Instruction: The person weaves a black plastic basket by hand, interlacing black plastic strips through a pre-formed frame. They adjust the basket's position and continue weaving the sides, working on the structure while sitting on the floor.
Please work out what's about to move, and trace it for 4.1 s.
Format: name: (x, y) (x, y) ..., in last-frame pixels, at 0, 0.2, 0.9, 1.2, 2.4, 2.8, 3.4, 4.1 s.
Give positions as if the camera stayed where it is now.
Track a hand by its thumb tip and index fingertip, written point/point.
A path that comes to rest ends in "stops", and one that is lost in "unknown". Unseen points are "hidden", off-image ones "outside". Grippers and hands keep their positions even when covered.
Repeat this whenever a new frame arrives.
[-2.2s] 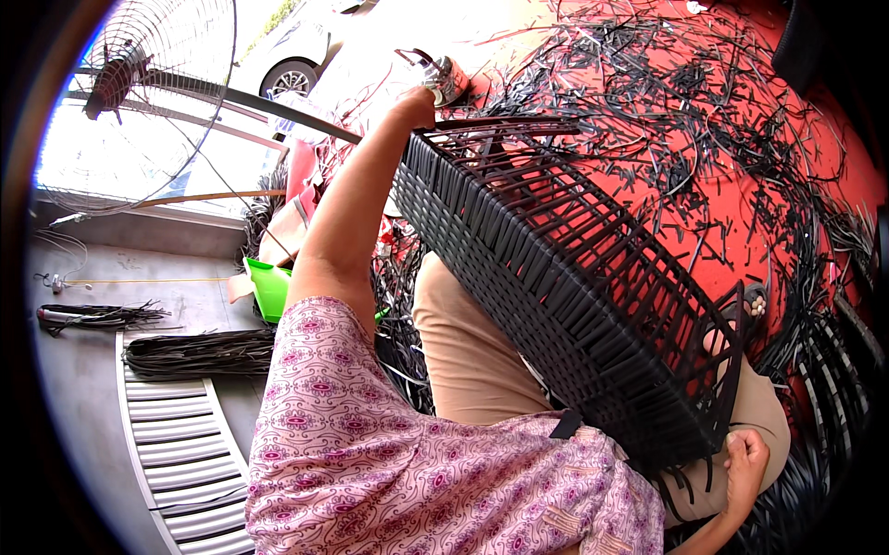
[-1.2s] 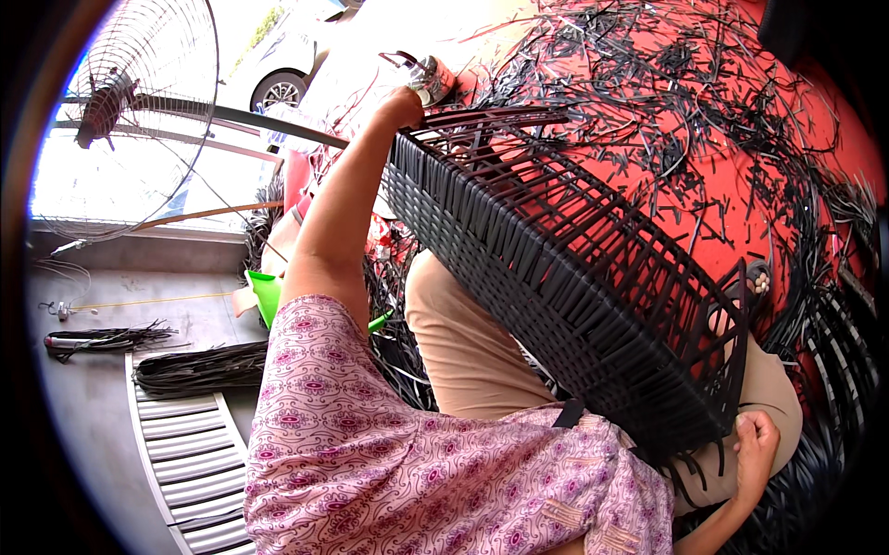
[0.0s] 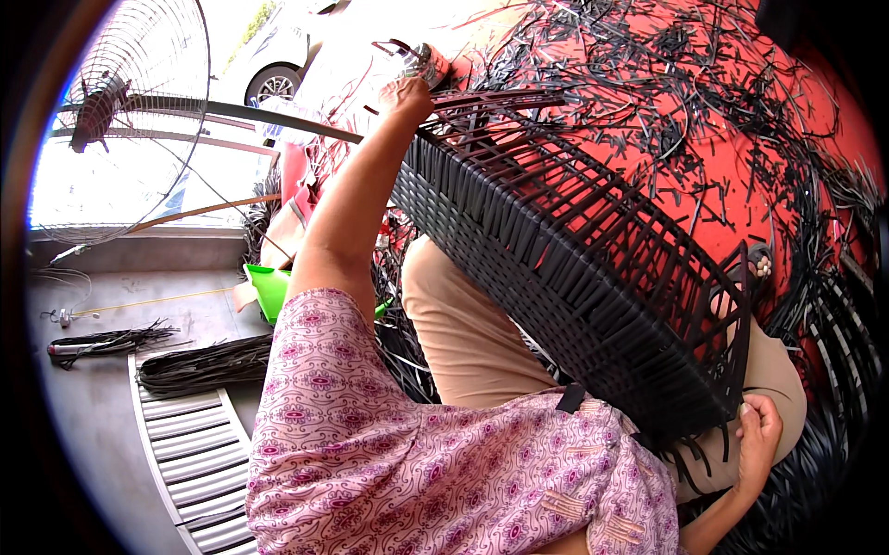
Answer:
black woven plastic basket: (567, 264) (566, 264) (557, 261) (552, 261) (587, 283) (580, 269) (587, 297) (630, 282)
left hand: (422, 99)/(420, 97) (419, 102)/(416, 97) (406, 100)/(407, 100) (386, 98)/(390, 93) (345, 93)/(346, 92) (356, 98)/(344, 88) (639, 313)/(654, 286) (717, 276)/(718, 247)
right hand: (749, 407)/(745, 403) (748, 406)/(745, 403) (751, 406)/(748, 401) (751, 406)/(748, 399) (749, 420)/(750, 403) (745, 408)/(760, 403) (671, 352)/(702, 341) (749, 316)/(770, 297)

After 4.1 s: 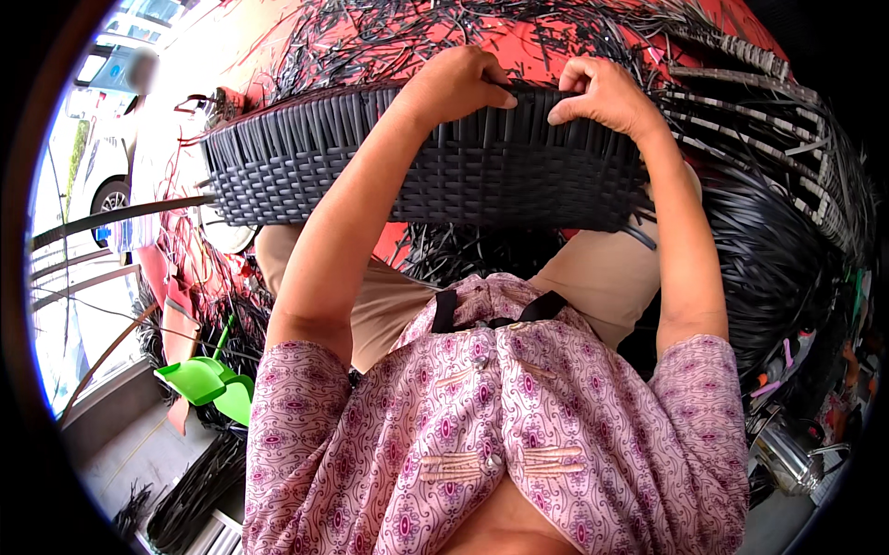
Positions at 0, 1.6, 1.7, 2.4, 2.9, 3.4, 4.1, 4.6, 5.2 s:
black woven plastic basket: (431, 155) (436, 139) (436, 141) (441, 136) (417, 129) (410, 130) (393, 132) (386, 136) (414, 130)
left hand: (504, 105)/(494, 86) (512, 85)/(517, 60) (510, 84)/(517, 60) (504, 82)/(516, 54) (451, 79)/(454, 52) (444, 80)/(442, 57) (393, 81)/(389, 56) (395, 80)/(386, 58) (460, 54)/(439, 38)
right hand: (559, 119)/(572, 96) (552, 87)/(554, 63) (552, 87)/(552, 64) (657, 126)/(668, 117) (473, 79)/(485, 53) (465, 80)/(481, 60) (414, 78)/(431, 57) (411, 82)/(438, 58) (467, 33)/(487, 28)

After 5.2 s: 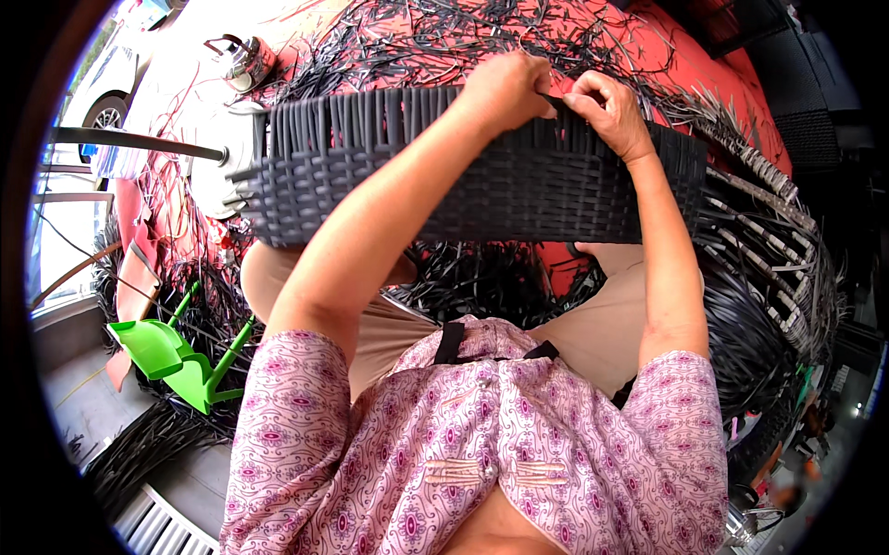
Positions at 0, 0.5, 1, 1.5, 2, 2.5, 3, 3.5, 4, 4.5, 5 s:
black woven plastic basket: (479, 169) (497, 211) (495, 216) (487, 223) (489, 230) (477, 220) (467, 223) (457, 225) (451, 225) (449, 228) (434, 231)
left hand: (548, 114)/(534, 90) (511, 157)/(507, 131) (513, 167)/(515, 141) (517, 173)/(522, 139) (510, 181)/(528, 145) (442, 154)/(454, 121) (446, 164)/(458, 128) (434, 169)/(441, 131) (399, 166)/(408, 124) (401, 158)/(411, 126) (386, 179)/(389, 146)
right hand: (566, 99)/(582, 100) (568, 149)/(585, 142) (550, 166)/(555, 142) (536, 177)/(547, 153) (538, 182)/(547, 164) (480, 162)/(501, 136) (473, 167)/(487, 143) (463, 167)/(473, 144) (431, 173)/(442, 145) (428, 170)/(446, 144) (403, 172)/(414, 144)

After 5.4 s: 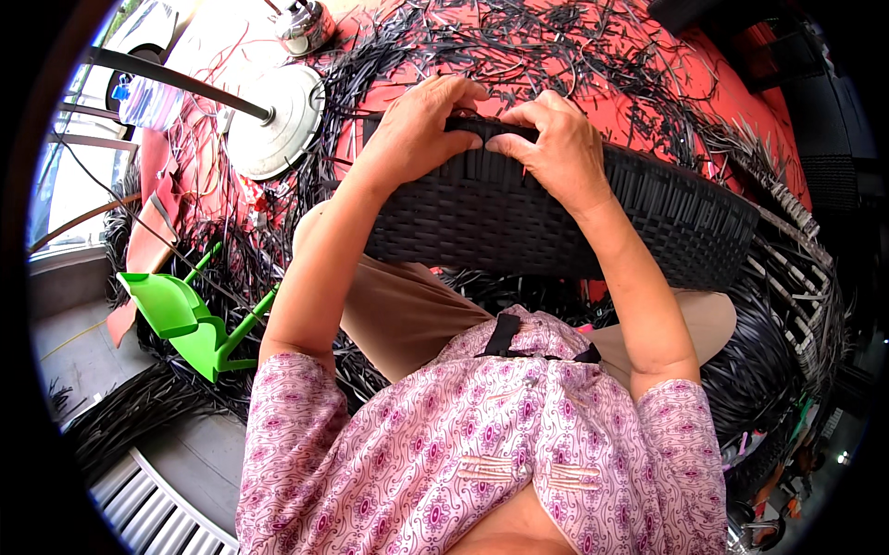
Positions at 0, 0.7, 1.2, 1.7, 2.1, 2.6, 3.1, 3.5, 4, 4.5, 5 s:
black woven plastic basket: (535, 208) (518, 206) (509, 202) (505, 209) (504, 211) (531, 202) (555, 207) (575, 210) (602, 212) (607, 213) (597, 216)
left hand: (472, 138)/(481, 101) (436, 132)/(438, 98) (330, 97)/(327, 87) (371, 103)/(365, 137) (360, 142)/(358, 163) (352, 162)/(352, 179) (348, 161)/(353, 174) (336, 157)/(342, 169) (326, 157)/(328, 168) stops
right hand: (499, 146)/(517, 124) (479, 141)/(491, 112) (447, 141)/(462, 116) (441, 136)/(459, 117) (441, 142)/(459, 132) (460, 197)/(465, 169) (524, 221)/(542, 194) (620, 216)/(640, 197) (670, 225)/(696, 207) (716, 224)/(737, 211) (716, 251)/(736, 242)

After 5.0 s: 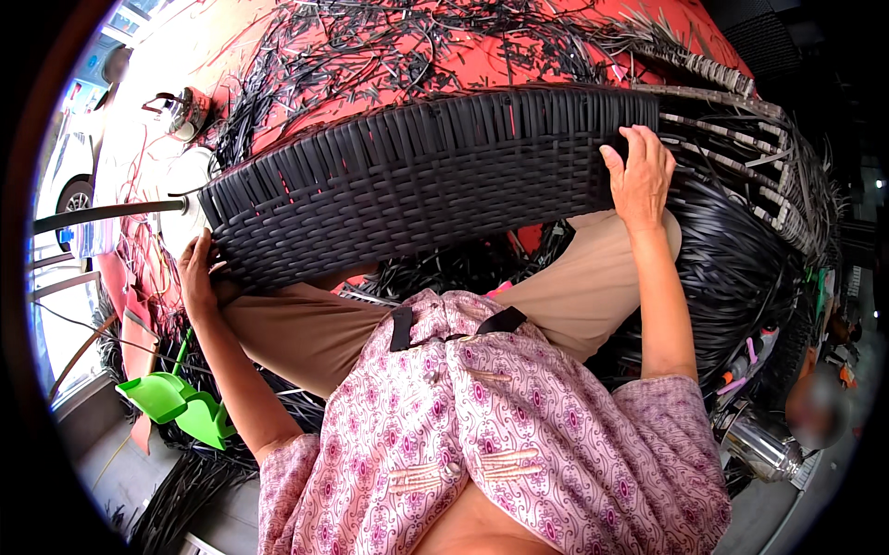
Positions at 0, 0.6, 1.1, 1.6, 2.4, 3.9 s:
black woven plastic basket: (424, 175) (444, 166) (402, 182) (381, 149) (389, 202) (402, 205)
left hand: (205, 230)/(211, 237) (204, 229)/(210, 239) (212, 220)/(221, 230) (189, 186)/(195, 192) (243, 186)/(235, 188) (478, 174)/(475, 141)
right hand: (606, 148)/(629, 128) (649, 145)/(666, 128) (660, 124)/(665, 119) (636, 109)/(628, 110) (611, 185)/(634, 166) (551, 157)/(569, 144)

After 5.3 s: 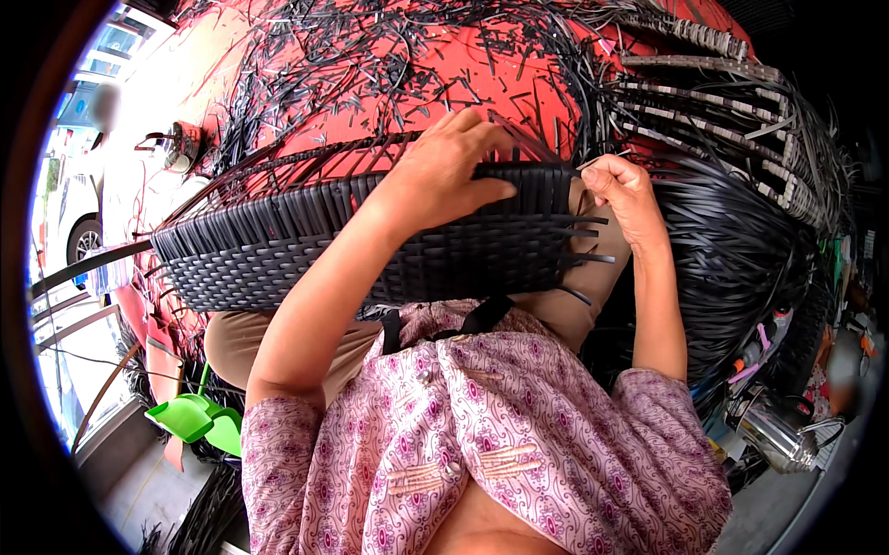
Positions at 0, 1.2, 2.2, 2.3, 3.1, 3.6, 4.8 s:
black woven plastic basket: (375, 229) (366, 233) (339, 237) (337, 237) (320, 235) (317, 237) (309, 242)
left hand: (501, 184)/(496, 156) (425, 191)/(429, 166) (382, 194)/(381, 160) (374, 196)/(372, 166) (346, 191)/(340, 155) (350, 206)/(353, 178) (331, 183)/(334, 172)
right hand: (586, 170)/(595, 191) (498, 191)/(516, 156) (420, 202)/(422, 167) (413, 202)/(415, 168) (389, 193)/(398, 166) (372, 200)/(372, 169) (367, 199)/(369, 174)

